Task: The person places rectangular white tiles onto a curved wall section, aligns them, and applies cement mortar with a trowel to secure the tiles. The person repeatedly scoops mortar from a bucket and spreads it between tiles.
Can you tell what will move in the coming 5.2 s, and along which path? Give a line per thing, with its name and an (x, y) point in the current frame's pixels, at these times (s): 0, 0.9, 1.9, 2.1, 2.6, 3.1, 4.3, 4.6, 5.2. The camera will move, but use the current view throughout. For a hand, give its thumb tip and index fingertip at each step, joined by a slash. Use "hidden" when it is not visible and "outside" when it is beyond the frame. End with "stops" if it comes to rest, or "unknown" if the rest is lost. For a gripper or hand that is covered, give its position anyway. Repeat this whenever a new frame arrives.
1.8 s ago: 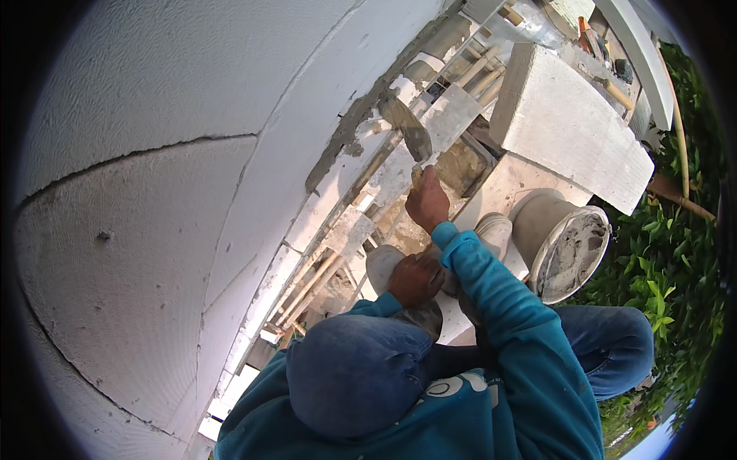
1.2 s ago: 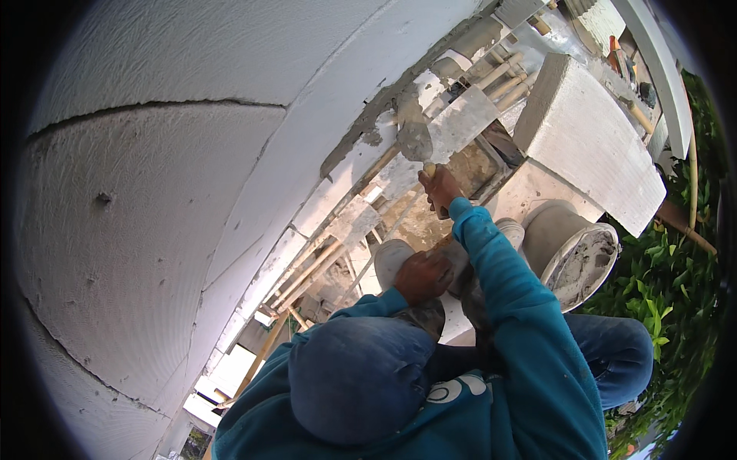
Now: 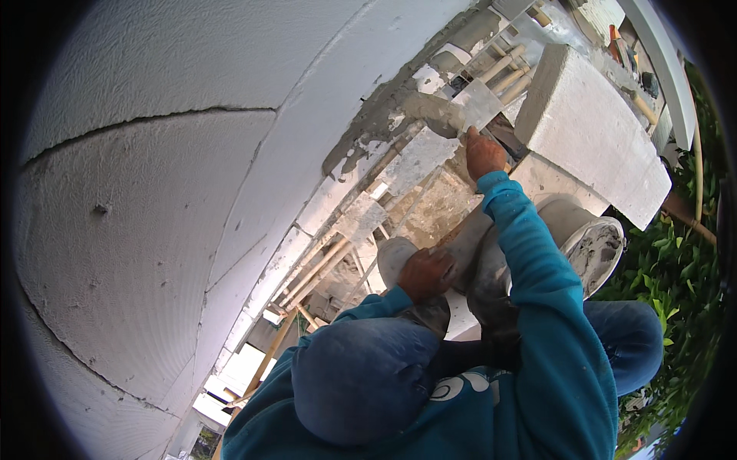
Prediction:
pointed mortar trowel with wooden handle: (444, 117) (425, 116) (446, 107) (458, 82) (472, 94) (442, 82) (454, 100) (397, 155) (393, 171)
right hand: (469, 144)/(471, 141) (413, 157)/(427, 158) (430, 138)/(446, 141) (438, 113)/(455, 116) (445, 122)/(459, 126) (415, 122)/(438, 105) (445, 118)/(449, 124) (401, 180)/(405, 177) (407, 197)/(415, 200)

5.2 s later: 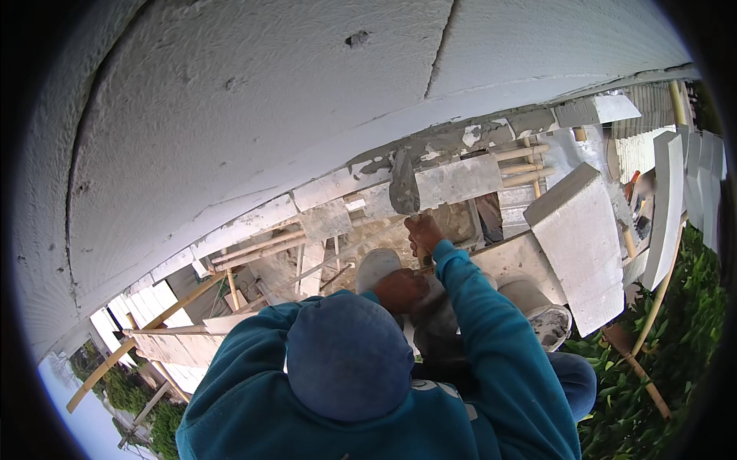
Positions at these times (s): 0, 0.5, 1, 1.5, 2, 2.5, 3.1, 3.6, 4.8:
pointed mortar trowel with wooden handle: (405, 194) (393, 199) (420, 190) (399, 194) (421, 186) (435, 188) (415, 194) (448, 171) (530, 140)
right hand: (406, 222)/(411, 228) (412, 220)/(418, 212) (435, 218)/(443, 209) (421, 218)/(427, 207) (433, 214)/(438, 205) (451, 214)/(455, 207) (434, 214)/(440, 207) (466, 196)/(470, 189) (509, 146)/(514, 156)

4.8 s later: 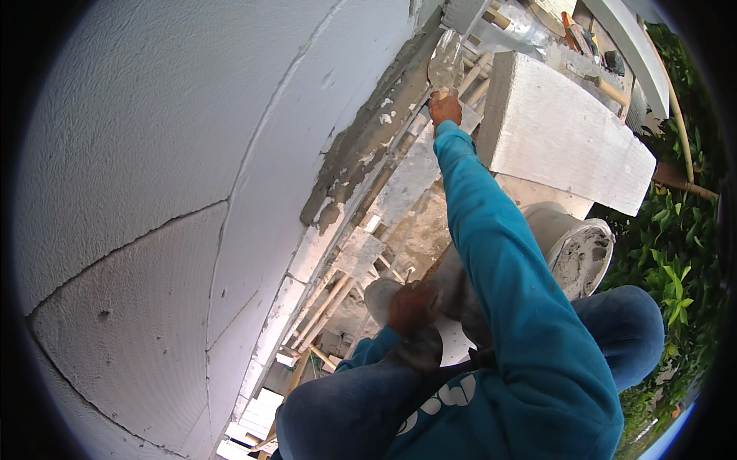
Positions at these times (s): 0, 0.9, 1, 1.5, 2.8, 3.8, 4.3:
pointed mortar trowel with wooden handle: (444, 70) (414, 132) (480, 160) (638, 291) (623, 123) (477, 17) (476, 17)
right hand: (431, 93)/(444, 96) (396, 155)/(397, 165) (475, 200)/(474, 202) (649, 333)/(659, 320) (624, 184)/(628, 170) (500, 43)/(505, 44) (494, 36)/(503, 42)

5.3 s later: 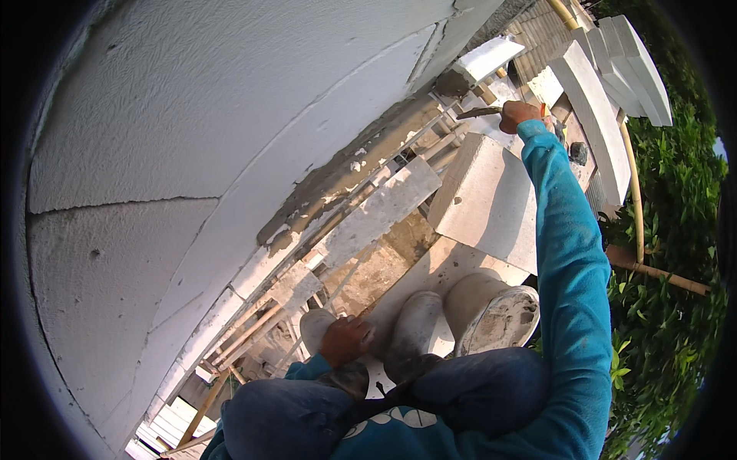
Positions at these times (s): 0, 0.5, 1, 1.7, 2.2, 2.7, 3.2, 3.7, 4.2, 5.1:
pointed mortar trowel with wooden handle: (486, 112) (519, 108) (470, 101) (470, 102) (483, 84) (569, 94) (587, 313) (504, 343) (485, 344) (473, 353)
left hand: (372, 334)/(367, 331) (373, 334)/(369, 330) (372, 335)/(367, 330) (373, 333)/(366, 332) (372, 334)/(366, 330) (371, 332)/(365, 331) (387, 268)/(384, 250) (467, 307)/(461, 282) (463, 202)/(434, 176) (451, 208)/(429, 202)
right hand: (509, 120)/(510, 119) (536, 134)/(538, 132) (487, 114)/(494, 121) (482, 115)/(487, 113) (500, 96)/(513, 108) (581, 117)/(588, 130) (590, 348)/(600, 342) (513, 375)/(522, 367) (481, 372)/(491, 367) (470, 377)/(477, 370)

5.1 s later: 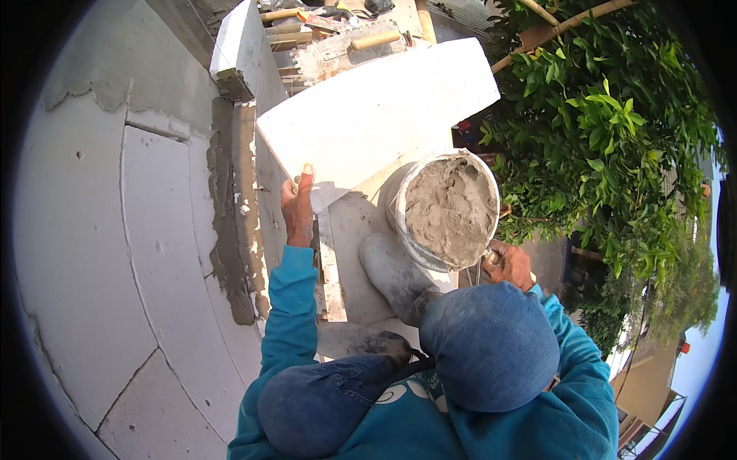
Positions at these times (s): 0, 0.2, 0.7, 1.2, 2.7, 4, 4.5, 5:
pointed mortar trowel with wooden handle: (466, 242) (467, 243) (515, 167) (471, 99) (491, 235) (492, 203) (476, 209) (476, 209)
rectangular notched trowel: (364, 44) (364, 44) (364, 44) (364, 44) (364, 44) (364, 44) (364, 44) (369, 14)
left hand: (307, 170)/(304, 177) (308, 171)/(305, 177) (309, 173)/(301, 172) (294, 158)/(311, 168) (306, 165)/(303, 177) (306, 166)/(308, 177) (308, 166)/(311, 173) (301, 171)/(303, 176)
right hand: (483, 263)/(485, 250) (480, 266)/(479, 253) (519, 206)/(516, 196) (501, 139)/(503, 129) (510, 258)/(506, 257) (547, 203)/(542, 191) (399, 46)/(387, 32) (379, 12)/(368, 2)

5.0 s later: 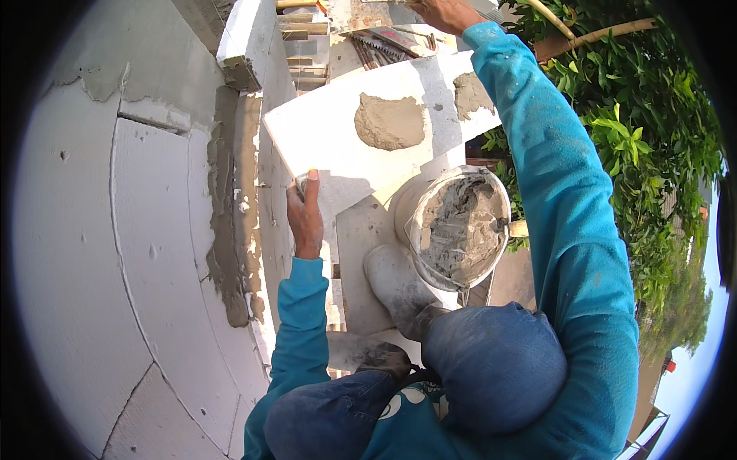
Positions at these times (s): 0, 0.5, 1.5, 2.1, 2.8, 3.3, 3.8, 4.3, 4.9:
rectangular white tile block: (386, 124) (392, 120) (390, 113) (398, 110) (397, 112) (397, 111) (390, 115) (394, 106) (386, 104)
rectangular notched trowel: (403, 10) (526, 84) (457, 82) (464, 83) (524, 80) (549, 73) (510, 82) (403, 95) (342, 122)
left hand: (313, 172)/(313, 176) (313, 169)/(310, 164) (285, 148)/(293, 149) (286, 147)/(297, 145) (287, 150)/(296, 147) (288, 146)/(301, 147) (289, 148)/(300, 147) (291, 142)/(305, 150) (295, 138)/(306, 148)
right hand: (411, 10)/outside (524, 78)/(528, 85) (460, 71)/(462, 69) (455, 86)/(469, 81) (529, 73)/(540, 77) (550, 69)/(561, 73) (514, 74)/(516, 82) (414, 77)/(425, 85) (355, 100)/(360, 106)

